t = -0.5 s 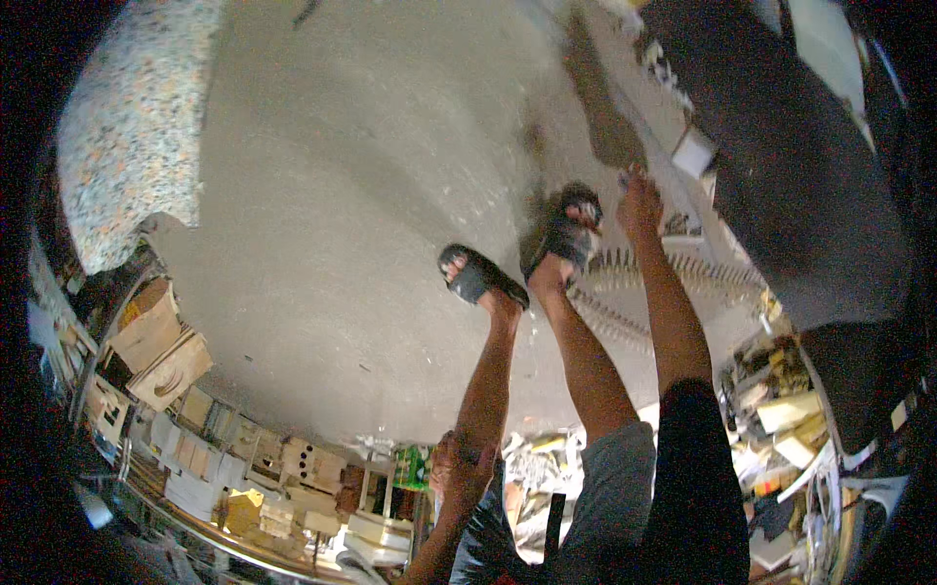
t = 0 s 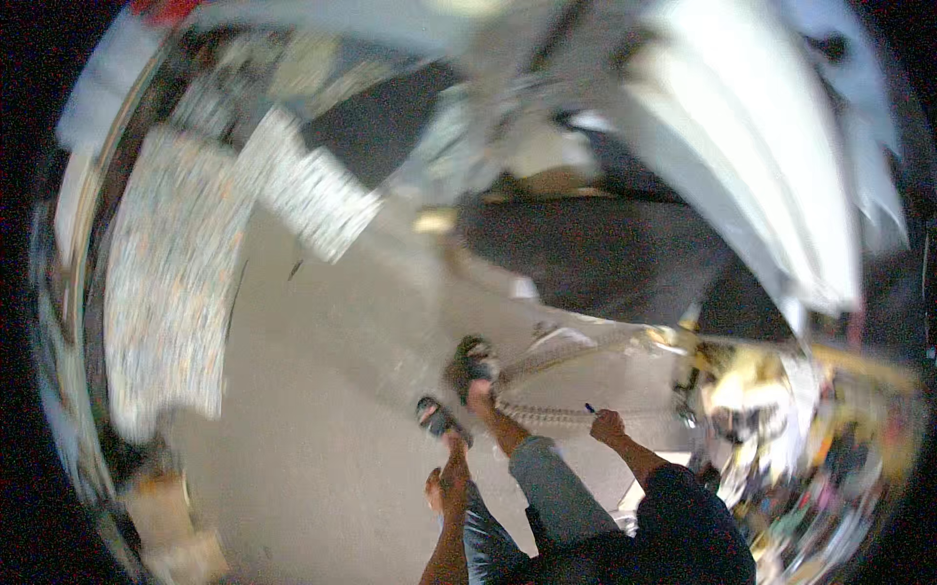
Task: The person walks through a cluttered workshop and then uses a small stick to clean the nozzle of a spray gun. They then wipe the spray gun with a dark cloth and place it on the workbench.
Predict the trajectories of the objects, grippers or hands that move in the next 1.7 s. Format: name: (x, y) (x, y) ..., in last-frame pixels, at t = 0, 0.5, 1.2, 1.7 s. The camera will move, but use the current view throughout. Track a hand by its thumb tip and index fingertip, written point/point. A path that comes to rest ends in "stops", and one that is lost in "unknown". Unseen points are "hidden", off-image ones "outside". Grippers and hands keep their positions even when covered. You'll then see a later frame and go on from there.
small dark blue pen-like stick: (591, 409) (599, 492) (680, 465) (700, 421)
left hand: (459, 472)/(440, 472) (357, 473)/(346, 469) (547, 487)/(535, 475) (493, 491)/(477, 484)
right hand: (589, 426)/(591, 422) (602, 503)/(604, 502) (672, 477)/(670, 478) (695, 434)/(692, 436)

